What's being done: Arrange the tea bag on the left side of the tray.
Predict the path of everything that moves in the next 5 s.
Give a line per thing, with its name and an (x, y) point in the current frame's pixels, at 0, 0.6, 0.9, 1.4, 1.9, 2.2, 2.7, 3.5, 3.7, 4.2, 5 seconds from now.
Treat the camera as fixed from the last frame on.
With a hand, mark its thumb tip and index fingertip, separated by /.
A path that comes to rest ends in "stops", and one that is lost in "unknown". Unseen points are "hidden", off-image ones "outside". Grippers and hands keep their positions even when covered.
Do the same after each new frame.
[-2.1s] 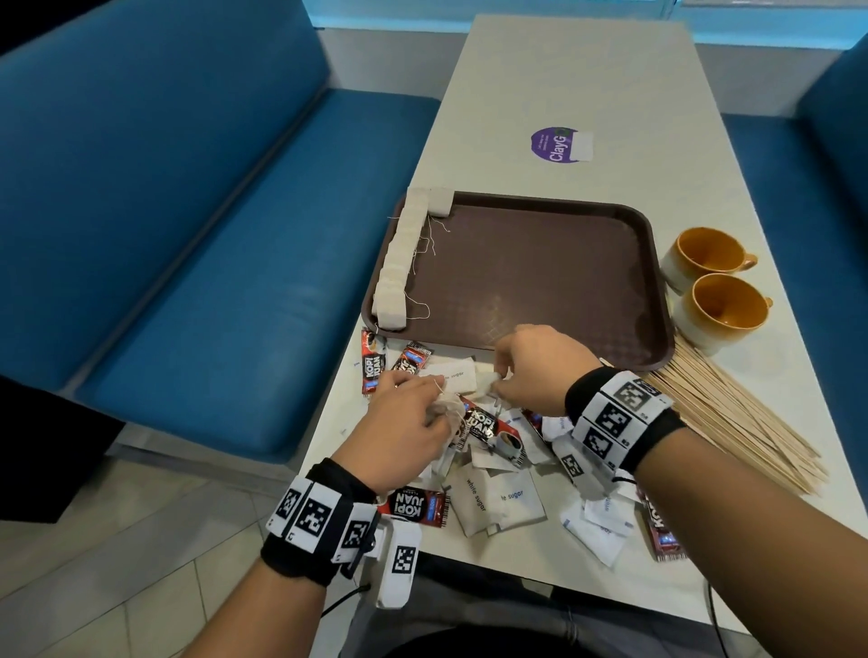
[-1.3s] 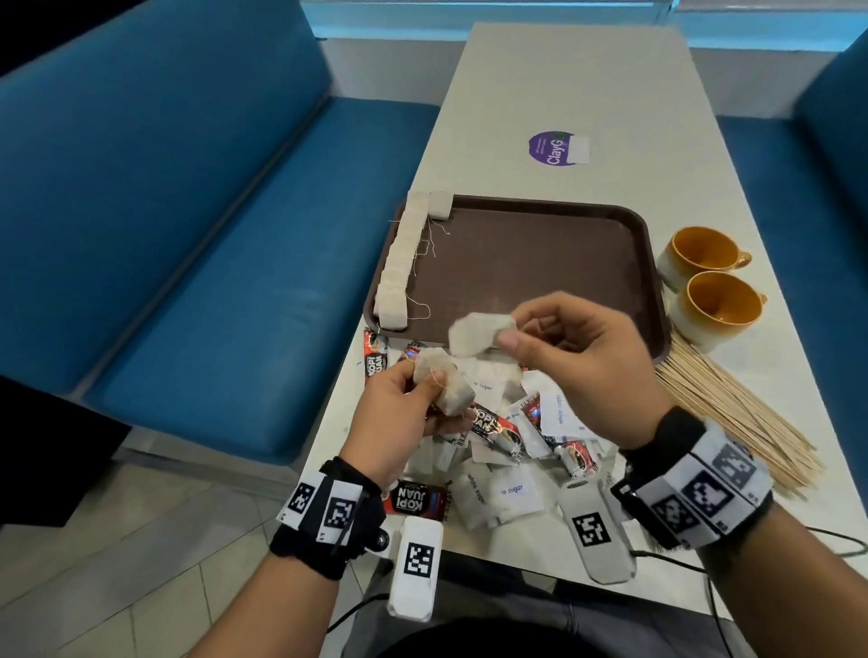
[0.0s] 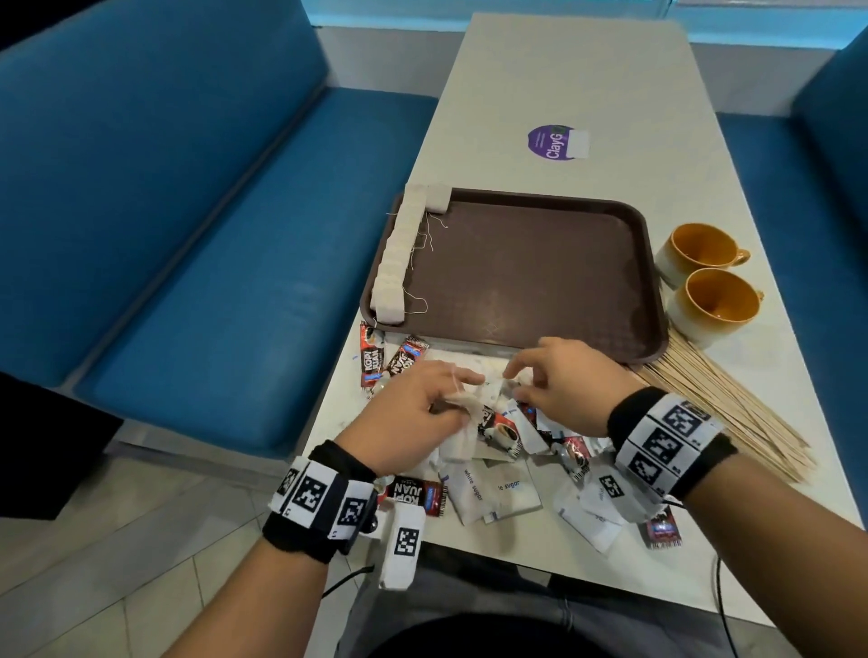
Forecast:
bunch of tea bags: (461, 407) (443, 395) (420, 373) (436, 370) (430, 367) (385, 385) (412, 412) (323, 386) (323, 389) (383, 368) (320, 412)
white tea bag: hidden hidden (498, 358) (453, 379) hidden hidden hidden hidden hidden hidden hidden
white tea bag: hidden hidden hidden hidden hidden hidden hidden hidden (437, 362) (429, 386) hidden
red and black coffee sachet: (499, 430) (499, 430) (499, 430) (499, 430) (499, 430) (499, 430) (480, 443) (461, 469) stops
left hand: (464, 410)/(468, 416) (446, 388)/(460, 388) (419, 374)/(435, 368) (438, 369)/(459, 376) (448, 374)/(458, 375) (387, 380)/(403, 375) (412, 424)/(420, 431) (324, 380)/(345, 376) (328, 384)/(347, 384) (403, 371)/(416, 370) (334, 419)/(346, 403)
right hand: (506, 383)/(504, 377) (506, 379)/(519, 387) (493, 359)/(506, 366) (465, 420)/(467, 418) (484, 412)/(468, 417) (495, 366)/(482, 359) (473, 383)/(467, 381) (442, 379)/(446, 369) (454, 368)/(451, 367) (439, 366)/(418, 364) (432, 359)/(421, 355)

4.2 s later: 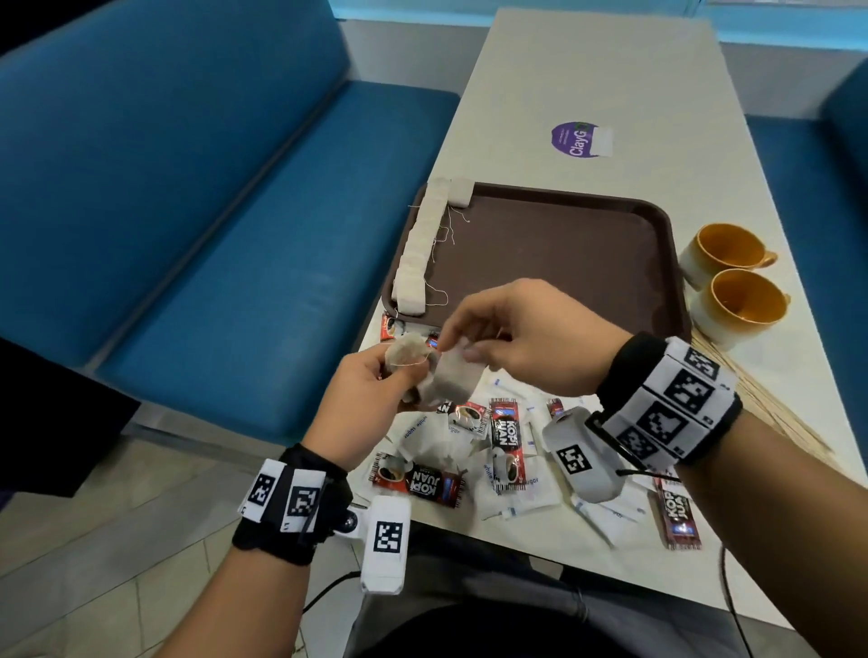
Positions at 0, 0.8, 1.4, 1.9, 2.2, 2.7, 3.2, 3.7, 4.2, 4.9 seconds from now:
bunch of tea bags: (407, 357) (342, 398) (381, 426) (370, 483) (389, 465) (395, 441) (399, 446) (416, 472) (460, 487) (368, 401)
red and black coffee sachet: (416, 480) (416, 480) (416, 480) (429, 492) (445, 457) (441, 423) (447, 429) (435, 462) stops
red and black coffee sachet: (391, 328) (391, 328) (419, 362) (407, 360) stops
red and black coffee sachet: (424, 354) (424, 354) (450, 360) stops
red and black coffee sachet: (506, 442) (506, 442) (506, 442) (506, 442) (506, 442) (508, 469) (518, 432) (525, 409) (535, 440) (535, 440)
white sugar packet: (527, 483) (527, 483) (527, 483) (527, 483) (527, 483) (527, 483) (527, 483) (507, 510) (532, 508) hidden
left hand: (426, 361)/(439, 359) (356, 406)/(368, 390) (393, 439)/(411, 433) (369, 500)/(403, 505) (393, 482)/(426, 472) (400, 454)/(436, 433) (400, 463)/(429, 445) (421, 485)/(448, 484) (456, 503)/(484, 518) (379, 397)/(386, 399)
right hand: (464, 355)/(444, 352) (454, 350)/(443, 346) (479, 393)/(459, 380) (480, 420)/(466, 386) (478, 441)/(458, 426) (497, 419)/(473, 410) (541, 466)/(514, 471) (511, 512)/(485, 488) (525, 488)/(508, 479) (463, 485)/(473, 479)

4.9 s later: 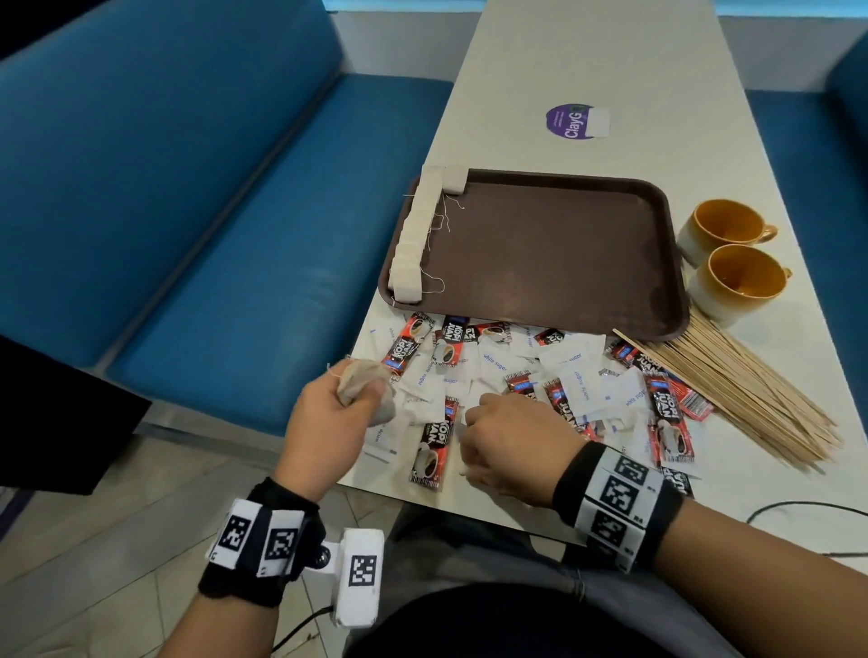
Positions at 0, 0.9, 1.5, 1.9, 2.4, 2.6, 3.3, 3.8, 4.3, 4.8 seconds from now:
bunch of tea bags: (366, 387) (397, 409) (446, 416) (433, 342) (388, 286) (383, 281) (393, 274) (389, 258) (391, 231) (382, 256)
white tea bag: hidden hidden (484, 406) (472, 310) (459, 179) (450, 180) (450, 177) (445, 163) (445, 163) hidden
white tea bag: hidden hidden hidden hidden hidden hidden hidden hidden (424, 220) (453, 193)
left hand: (377, 383)/(384, 385) (416, 409)/(424, 406) (463, 418)/(477, 423) (451, 336)/(464, 333) (404, 280)/(413, 281) (401, 272)/(408, 276) (409, 268)/(418, 271) (407, 265)/(412, 257) (421, 229)/(418, 230) (400, 262)/(403, 259)
right hand: (462, 467)/(473, 461) (495, 464)/(497, 459) (488, 374)/(488, 357) (482, 310)/(484, 309) (468, 173)/(469, 181) (458, 173)/(460, 181) (461, 164)/(462, 165) (463, 173)/(462, 174) (423, 210)/(432, 215) (462, 181)/(455, 185)

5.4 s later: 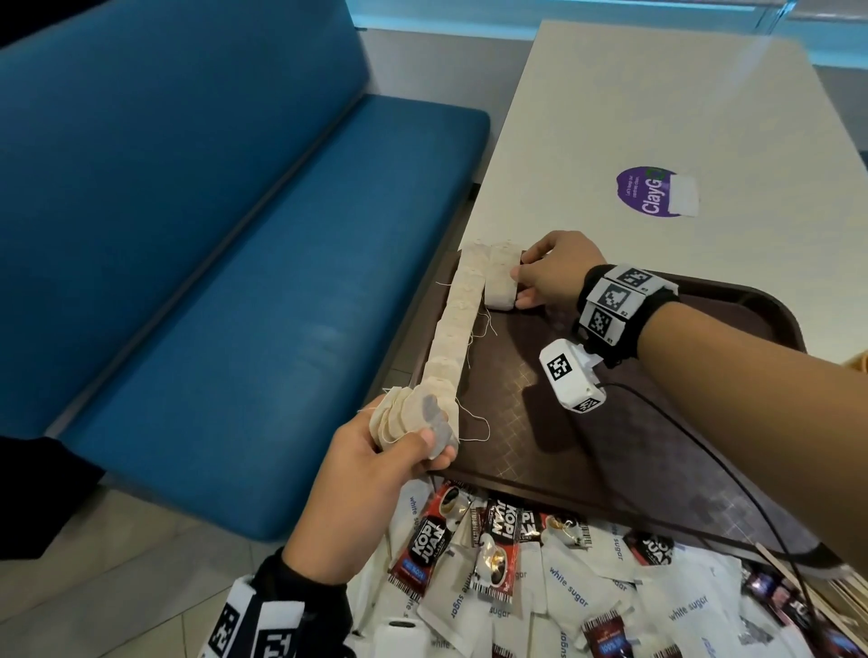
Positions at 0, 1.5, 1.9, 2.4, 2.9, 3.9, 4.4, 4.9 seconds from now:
bunch of tea bags: (410, 418) (385, 404) (400, 403) (401, 398) (405, 410) (374, 403) (392, 399) (404, 410)
white tea bag: hidden hidden hidden hidden (448, 396) (492, 326) (490, 327) hidden
left hand: (432, 431)/(438, 419) (417, 432)/(421, 418) (414, 429)/(435, 411) (421, 417)/(443, 407) (439, 435)/(465, 415) (407, 438)/(409, 401) (417, 427)/(414, 390) (451, 432)/(454, 396)
right hand: (512, 270)/(522, 264) (489, 285)/(498, 290) (507, 292)/(514, 296) (503, 276)/(513, 283) (438, 377)/(446, 371) (497, 306)/(503, 310) (493, 294)/(494, 287) (442, 393)/(443, 366)

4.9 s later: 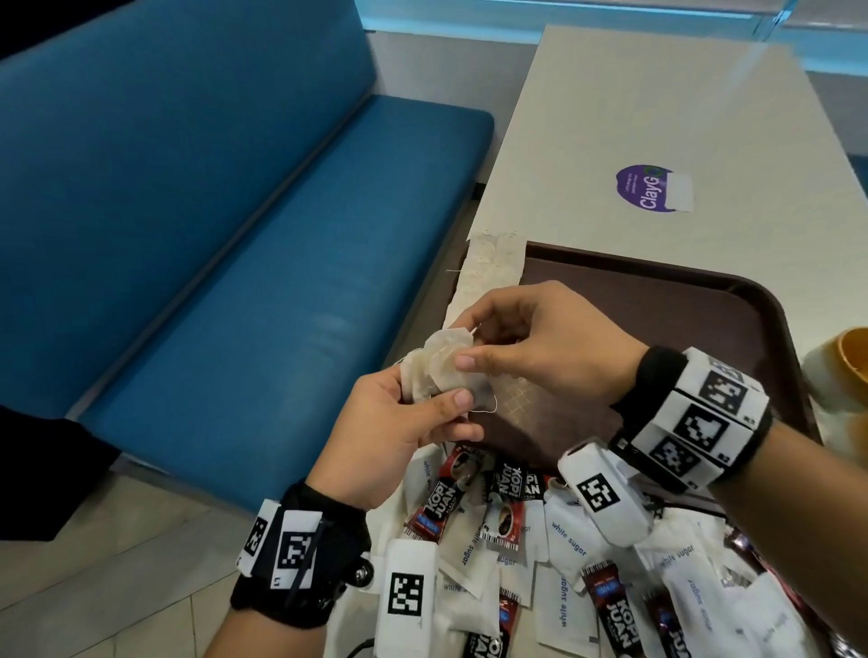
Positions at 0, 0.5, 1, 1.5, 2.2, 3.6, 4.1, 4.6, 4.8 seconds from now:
white tea bag: (450, 357) (488, 339) (498, 326) (495, 321) hidden hidden hidden hidden hidden
white tea bag: hidden hidden hidden hidden hidden (466, 374) (492, 361) (487, 350) (487, 350)
left hand: (465, 395)/(466, 365) (432, 365)/(445, 364) (430, 378)/(441, 375) (428, 389)/(437, 365) (448, 376)/(454, 359) (454, 375)/(464, 365) (421, 392)/(434, 364) (418, 399)/(427, 360) (425, 395)/(433, 365)
right hand: (457, 358)/(458, 336) (495, 333)/(487, 312) (504, 320)/(513, 317) (501, 304)/(522, 297) (492, 321)/(496, 321) (459, 353)/(462, 353) (498, 336)/(500, 346) (493, 332)/(508, 331) (495, 318)/(509, 320)

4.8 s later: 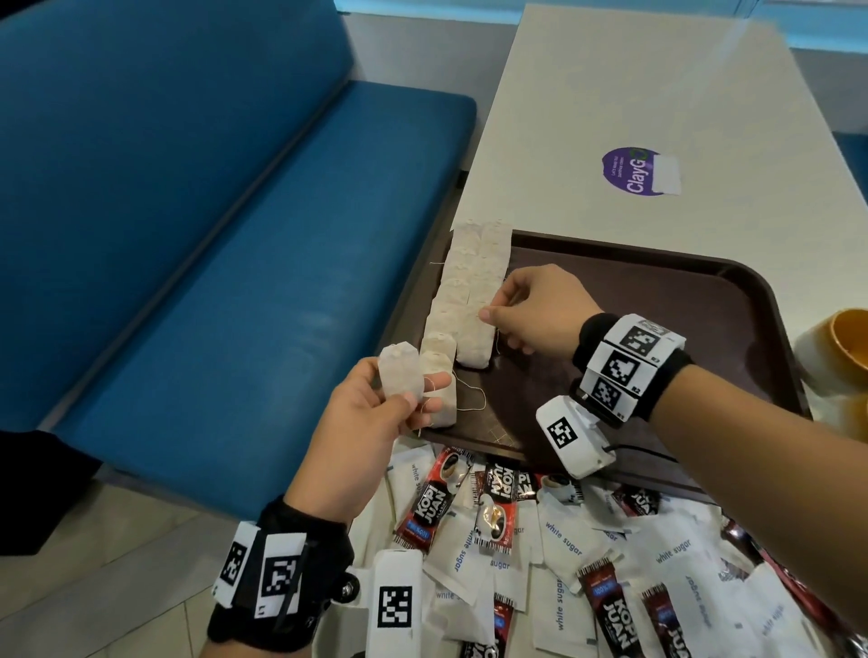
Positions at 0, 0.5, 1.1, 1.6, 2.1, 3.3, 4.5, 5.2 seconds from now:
white tea bag: (401, 372) (444, 374) (475, 377) (470, 360) stops
left hand: (411, 396)/(418, 364) (455, 385)/(445, 363) (453, 445)/(463, 416) (452, 439)/(455, 416) (398, 458)/(424, 436) outside outside outside
right hand: (482, 312)/(497, 313) (452, 366)/(454, 353) (478, 351)/(474, 352) (475, 342)/(484, 333) (516, 329)/(525, 330) outside outside/(824, 657) outside

